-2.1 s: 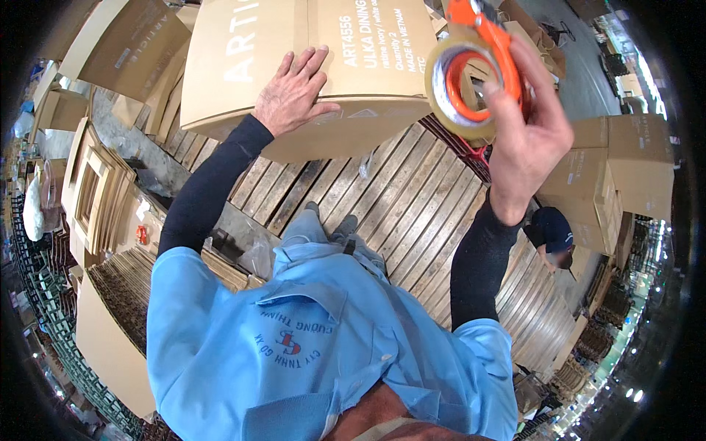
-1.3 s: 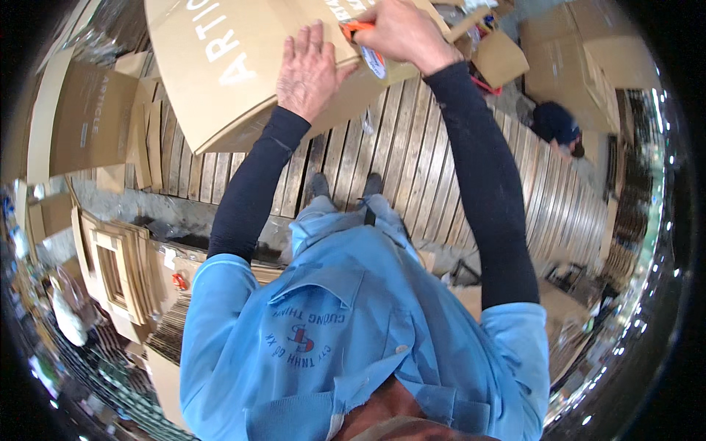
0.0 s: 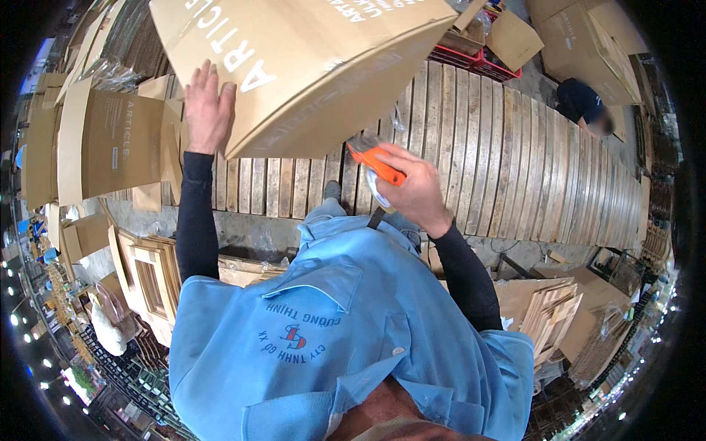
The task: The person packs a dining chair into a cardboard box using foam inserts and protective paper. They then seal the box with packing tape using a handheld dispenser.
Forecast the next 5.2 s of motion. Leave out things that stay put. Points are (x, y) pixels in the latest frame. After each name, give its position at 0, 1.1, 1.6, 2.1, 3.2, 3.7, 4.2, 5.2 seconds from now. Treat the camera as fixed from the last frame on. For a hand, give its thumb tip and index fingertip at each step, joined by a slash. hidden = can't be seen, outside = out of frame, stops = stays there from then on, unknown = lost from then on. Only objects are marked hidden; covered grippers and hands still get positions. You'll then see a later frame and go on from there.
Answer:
orange tape dispenser with tape roll: (375, 168) (329, 148) (364, 180) (368, 181) (317, 105) (309, 107) (304, 109) (466, 28)
closed large ARTICLE cardboard box: (303, 55) (377, 32) stops
left hand: (234, 86)/(228, 79) (310, 145)/(329, 121) (318, 154)/(322, 152) (327, 182)/(321, 184) (247, 167)/(250, 169) (237, 170)/(236, 179) (223, 181)/(226, 184) (207, 158)/(201, 161)
right hand: (382, 179)/(378, 153) (327, 172)/(328, 158) (372, 201)/(363, 182) (394, 190)/(373, 188) (364, 95)/(323, 105) (348, 102)/(315, 111) (339, 101)/(312, 109) (500, 29)/(477, 24)

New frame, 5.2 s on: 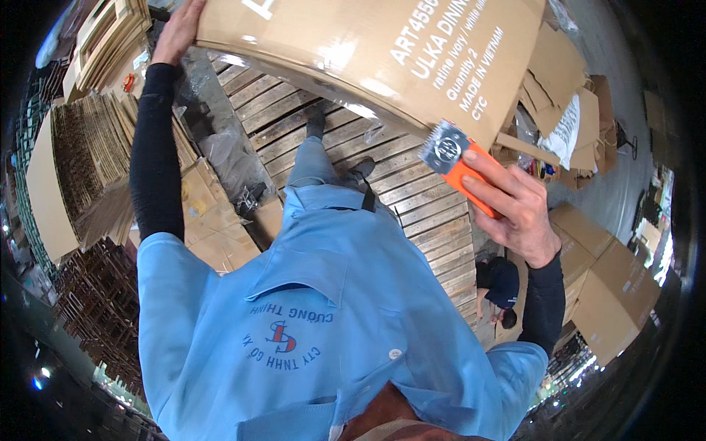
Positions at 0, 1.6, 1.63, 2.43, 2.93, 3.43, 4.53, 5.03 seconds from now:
orange tape dispenser with tape roll: (461, 168) (500, 230) (499, 226) (537, 79) (498, 69) (489, 64) (517, 137) (580, 145)
closed large ARTICLE cardboard box: (381, 50) (381, 50) (381, 50) (381, 50) (381, 50) (381, 50) (403, 13) (450, 28)
left hand: (194, 2)/outside (471, 175)/(473, 161) (469, 174)/(471, 162) (281, 21)/(241, 38) (176, 23)/(204, 18) (467, 171)/(448, 139) (258, 37)/(277, 34) (360, 115)/(376, 108)
right hand: (484, 207)/(470, 181) (503, 234)/(505, 223) (503, 234)/(504, 221) (549, 102)/(562, 87) (516, 80)/(528, 61) (512, 72)/(521, 56) (521, 152)/(544, 139) (586, 159)/(589, 148)

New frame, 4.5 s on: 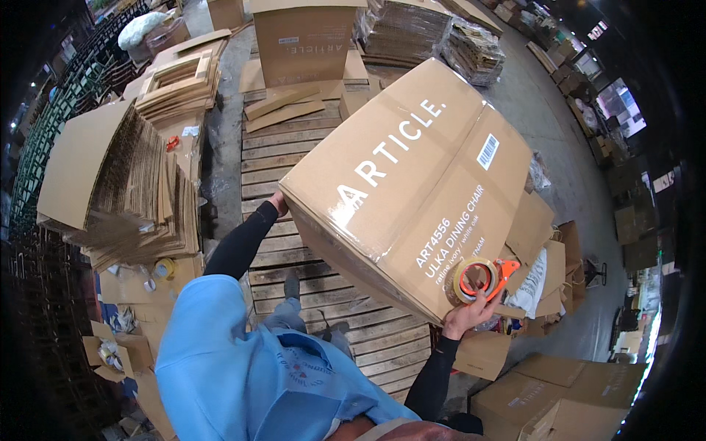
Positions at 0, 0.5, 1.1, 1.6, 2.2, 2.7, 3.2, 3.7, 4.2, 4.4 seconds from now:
orange tape dispenser with tape roll: (481, 280) (538, 281) (553, 306) (548, 248) (417, 57) (374, 69) (370, 45) (360, 10) outside outside
closed large ARTICLE cardboard box: (408, 187) (439, 203) (451, 232) (452, 247) stops
large open-flapped cardboard box with wrapped chair: (303, 42) (303, 42) (303, 42) (303, 42) (303, 42) (303, 42) (302, 7) (301, 4) (307, 2) (308, 20)
left hand: (303, 175)/(315, 179) (361, 263)/(372, 262) (354, 283)/(354, 278) (265, 149)/(259, 151) (251, 119)/(247, 120) (302, 26)/(300, 21) (300, 4)/(295, 1) (299, 4)/(294, 2) outside outside
right hand: (484, 290)/(502, 278) (543, 290)/(545, 282) (555, 315)/(555, 307) (548, 253)/(552, 235) (424, 54)/(411, 51) (371, 68)/(368, 66) (361, 41)/(365, 45) (351, 7)/(354, 9) outside outside

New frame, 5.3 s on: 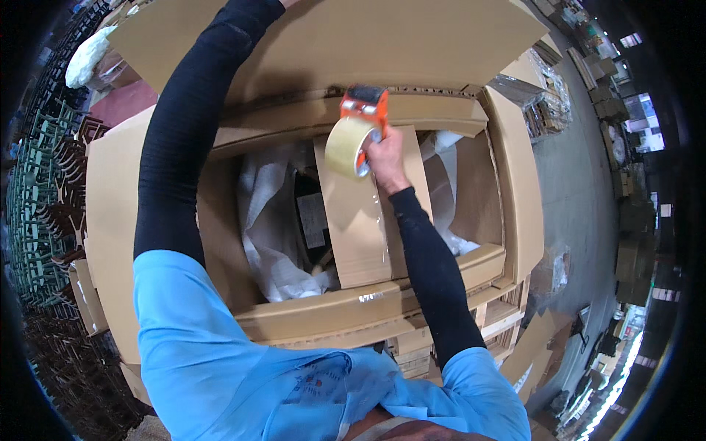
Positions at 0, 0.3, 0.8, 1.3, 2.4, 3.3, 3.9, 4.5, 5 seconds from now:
orange tape dispenser with tape roll: (357, 135) (337, 153) (340, 165) (334, 178) (393, 193) (371, 165) (379, 166) (379, 167) (383, 208)
large open-flapped cardboard box with wrapped chair: (353, 209) (350, 213) (359, 216) (350, 236) (347, 227) stops
left hand: outside outside (329, 50)/(332, 38) (317, 29)/(306, 23) (377, 155)/(373, 140) (357, 96)/(369, 84) (357, 117)/(351, 108) (347, 126)/(342, 114) (340, 126)/(340, 116)
right hand: (358, 137)/(355, 122) (346, 154)/(342, 130) (344, 164)/(341, 136) (353, 171)/(340, 143) (399, 216)/(418, 171) (368, 184)/(387, 149) (378, 184)/(396, 153) (376, 192)/(393, 159) (380, 238)/(394, 208)

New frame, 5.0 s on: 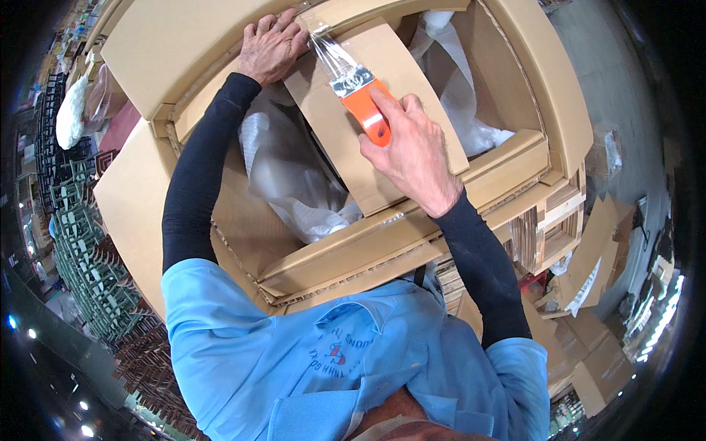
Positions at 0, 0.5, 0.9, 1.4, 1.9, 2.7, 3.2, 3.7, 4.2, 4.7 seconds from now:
orange tape dispenser with tape roll: (365, 104) (455, 255) (465, 286) (466, 278) (453, 253) (487, 315) (447, 288) (471, 293) (500, 305) (470, 302)
large open-flapped cardboard box with wrapped chair: (353, 138) (353, 138) (353, 138) (353, 138) (353, 138) (353, 138) (353, 138) (345, 153) (385, 147) (385, 147)
left hand: (299, 40)/(297, 31) (290, 40)/(290, 29) (289, 19)/(286, 2) (439, 208)/(432, 183) (430, 209)/(427, 187) (430, 227)/(440, 201) (440, 235)/(441, 210) (406, 253)/(409, 230) (423, 244)/(439, 230) (371, 337)/(366, 333)
right hand: (374, 139)/(379, 100) (455, 287)/(471, 245) (460, 311)/(478, 280) (469, 304)/(478, 265) (460, 266)/(476, 252) (497, 331)/(495, 305) (443, 305)/(450, 286) (476, 292)/(473, 277) (507, 307)/(497, 296) (462, 305)/(453, 295)

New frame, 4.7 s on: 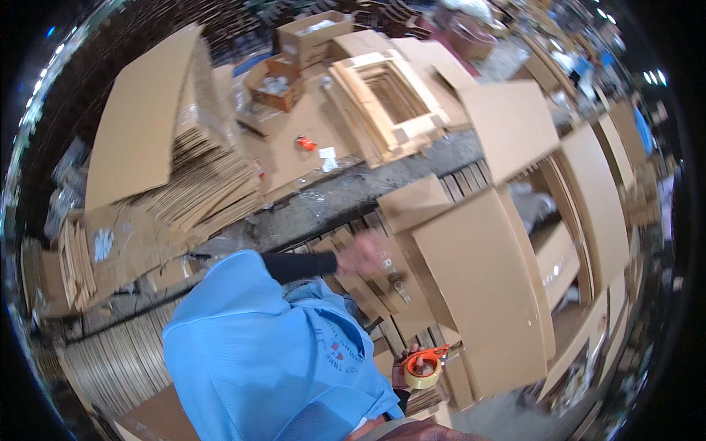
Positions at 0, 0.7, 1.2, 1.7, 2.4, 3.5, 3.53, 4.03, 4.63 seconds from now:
orange tape dispenser with tape roll: (424, 366) (324, 230) (334, 270) (357, 301) (389, 319) (459, 415) (453, 416) (340, 401) (326, 398)
flat honeycomb cardboard sheet: (138, 121) (135, 110) (121, 88) (137, 75) outside (517, 188) (516, 188) (527, 246) (553, 250)
left hand: (372, 269)/(379, 262) (142, 185)/(138, 183) (87, 156)/(85, 136) (85, 125)/(89, 109) (68, 54)/(73, 40) (551, 114)/(545, 98) (547, 116)/(544, 97) (538, 219)/(541, 216) (534, 206)/(541, 214)
right hand: (420, 360)/(422, 348) (319, 220)/(306, 214) (318, 263)/(320, 249) (346, 293)/(349, 279) (385, 309)/(392, 290) (471, 407)/(482, 409) (466, 407)/(475, 409) (345, 406)/(355, 401) (326, 405)/(340, 401)

